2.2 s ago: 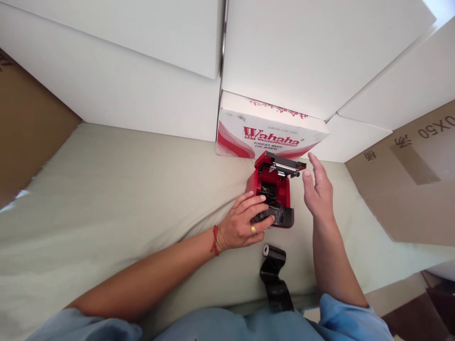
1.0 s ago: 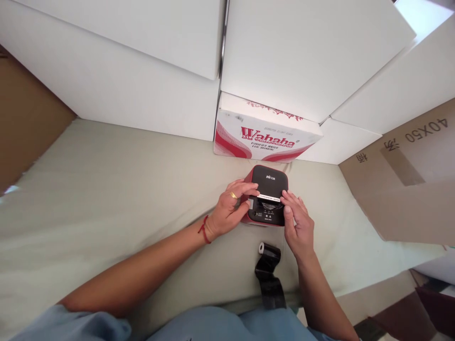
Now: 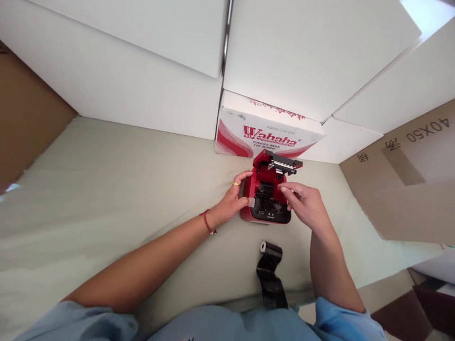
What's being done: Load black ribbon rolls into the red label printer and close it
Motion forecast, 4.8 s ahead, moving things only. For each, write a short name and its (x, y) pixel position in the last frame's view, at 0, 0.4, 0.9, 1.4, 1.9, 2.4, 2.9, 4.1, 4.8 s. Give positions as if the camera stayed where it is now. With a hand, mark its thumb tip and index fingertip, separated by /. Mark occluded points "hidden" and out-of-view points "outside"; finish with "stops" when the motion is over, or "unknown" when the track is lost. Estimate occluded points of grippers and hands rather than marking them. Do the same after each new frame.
black ribbon roll: (266, 191) (265, 191) (307, 226) (302, 233) stops
black ribbon roll: (271, 252) (271, 252) (271, 252) (268, 252) (275, 189) (269, 188) stops
left hand: (251, 202)/(252, 175) (251, 202)/(253, 175) (251, 201)/(253, 175) (251, 201)/(253, 175) (252, 202)/(253, 175) (251, 201)/(253, 175) (251, 201)/(253, 175) (251, 200)/(252, 175) (258, 225)/(277, 222)
right hand: (282, 188)/(275, 187) (272, 192)/(267, 186) (312, 224)/(311, 220) (266, 251)/(262, 247) (277, 190)/(273, 184) (269, 185)/(265, 180) (271, 183)/(265, 181) (277, 224)/(267, 204) (310, 188)/(312, 163)

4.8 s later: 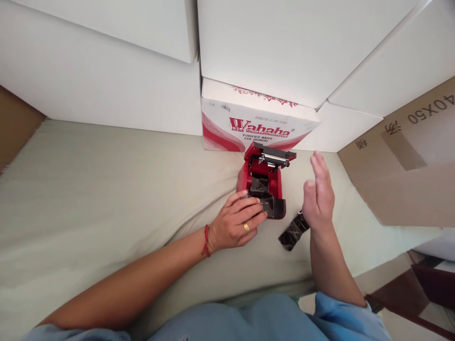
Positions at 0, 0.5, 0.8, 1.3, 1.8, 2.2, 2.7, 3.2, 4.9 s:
black ribbon roll: (299, 224) (299, 224) (299, 224) (299, 224) (299, 224) (304, 221) (306, 222) (306, 222) (316, 235)
black ribbon roll: (259, 185) (259, 185) (259, 185) (259, 185) (259, 185) (259, 185) (259, 185) (258, 185) (272, 238)
left hand: (253, 223)/(271, 219) (253, 223)/(270, 220) (251, 217)/(265, 206) (243, 197)/(247, 178) (243, 196)/(234, 160) (245, 194)/(238, 165) (244, 192)/(246, 178) (241, 188)/(242, 177) (240, 191)/(239, 176)
right hand: (304, 182)/(306, 154) (289, 188)/(273, 179) (273, 205)/(264, 193) (276, 205)/(266, 194) (305, 230)/(301, 215) (311, 219)/(309, 214) (315, 206)/(310, 202) (264, 182)/(260, 182) (302, 216)/(302, 203)

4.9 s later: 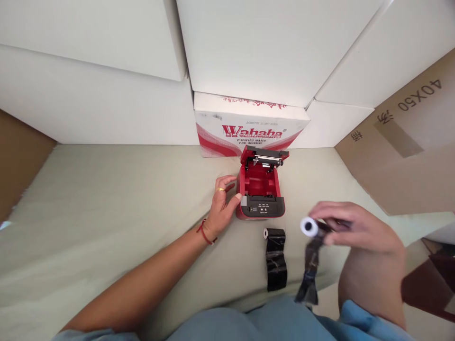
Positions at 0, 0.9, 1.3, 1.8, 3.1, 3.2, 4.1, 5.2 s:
black ribbon roll: (316, 229) (260, 187) (260, 187) (260, 187) (260, 187) (260, 187) (265, 186) (317, 204)
black ribbon roll: (274, 237) (274, 237) (274, 237) (274, 237) (274, 237) (274, 237) (274, 237) (277, 255)
left hand: (238, 193)/(237, 179) (255, 219)/(266, 211) (255, 220)/(266, 216) (254, 219)/(264, 216) (245, 199)/(235, 167) (245, 201)/(236, 169) (244, 202)/(240, 172) (244, 202)/(240, 173)
right hand: (302, 212)/(301, 200) (286, 154)/(279, 154) (277, 172)/(267, 164) (272, 197)/(262, 190) (270, 233)/(257, 226) (273, 228)/(261, 222) (271, 191)/(266, 184) (284, 256)/(273, 251)

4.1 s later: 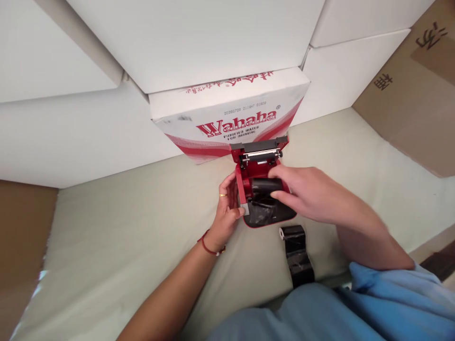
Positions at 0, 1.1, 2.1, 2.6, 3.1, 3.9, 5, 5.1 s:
black ribbon roll: (266, 188) (338, 194) stops
black ribbon roll: (292, 235) (297, 261) (259, 187) stops
left hand: (246, 211)/(235, 174) (246, 210)/(236, 175) (243, 209)/(233, 181) (264, 228)/(276, 220) (262, 228)/(276, 220) (241, 214)/(244, 192) (249, 209)/(229, 165) (250, 211)/(229, 165)
right hand: (275, 191)/(268, 183) (305, 261)/(292, 256) (262, 195)/(249, 190) (287, 233)/(270, 211) (282, 146)/(266, 144) (279, 206)/(268, 188) (278, 241)/(271, 230) (279, 244)/(272, 231)

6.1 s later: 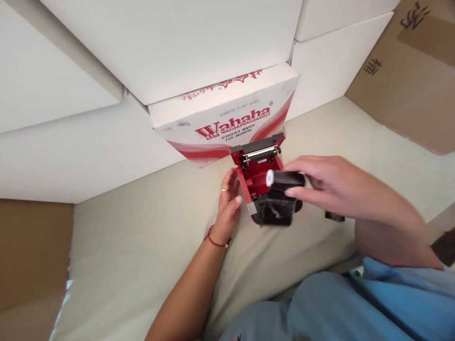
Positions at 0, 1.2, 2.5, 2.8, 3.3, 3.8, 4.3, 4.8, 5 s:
black ribbon roll: (335, 216) (383, 226) (262, 183) stops
black ribbon roll: (285, 181) (305, 216) stops
left hand: (240, 196)/(233, 171) (222, 182)/(221, 205) (269, 220)/(274, 215) (268, 221)/(276, 216) (251, 217)/(247, 195) (253, 204)/(225, 172) (253, 205)/(224, 167) (253, 205)/(227, 168) (252, 206)/(227, 169)
right hand: (285, 190)/(280, 183) (400, 214)/(357, 208) (274, 145)/(265, 135) (287, 190)/(274, 178) (271, 208)/(274, 179) (287, 208)/(279, 183) (313, 186)/(303, 176) (284, 170)/(277, 175) (268, 175)/(263, 177)

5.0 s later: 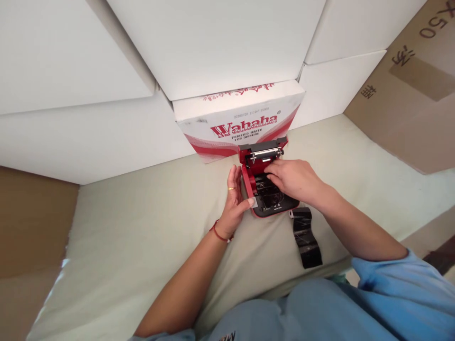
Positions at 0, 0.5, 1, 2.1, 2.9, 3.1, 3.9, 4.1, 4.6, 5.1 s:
black ribbon roll: (264, 183) (282, 178) (344, 201) (347, 193) stops
black ribbon roll: (301, 217) (301, 217) (301, 217) (264, 180) stops
left hand: (254, 201)/(233, 165) (252, 200)/(234, 165) (252, 199)/(240, 167) (252, 197)/(242, 167) (270, 216)/(284, 212) (268, 217)/(282, 212) (260, 212)/(261, 192) (251, 200)/(254, 182) (254, 199)/(229, 164) (255, 199)/(237, 165)
right hand: (271, 174)/(265, 176) (286, 185)/(276, 176) (329, 194)/(322, 188) (271, 176)/(258, 166) (295, 181)/(282, 169) (296, 132)/(287, 119) (281, 197)/(272, 182) (283, 196)/(273, 183) (283, 229)/(270, 215) (282, 179)/(271, 181)

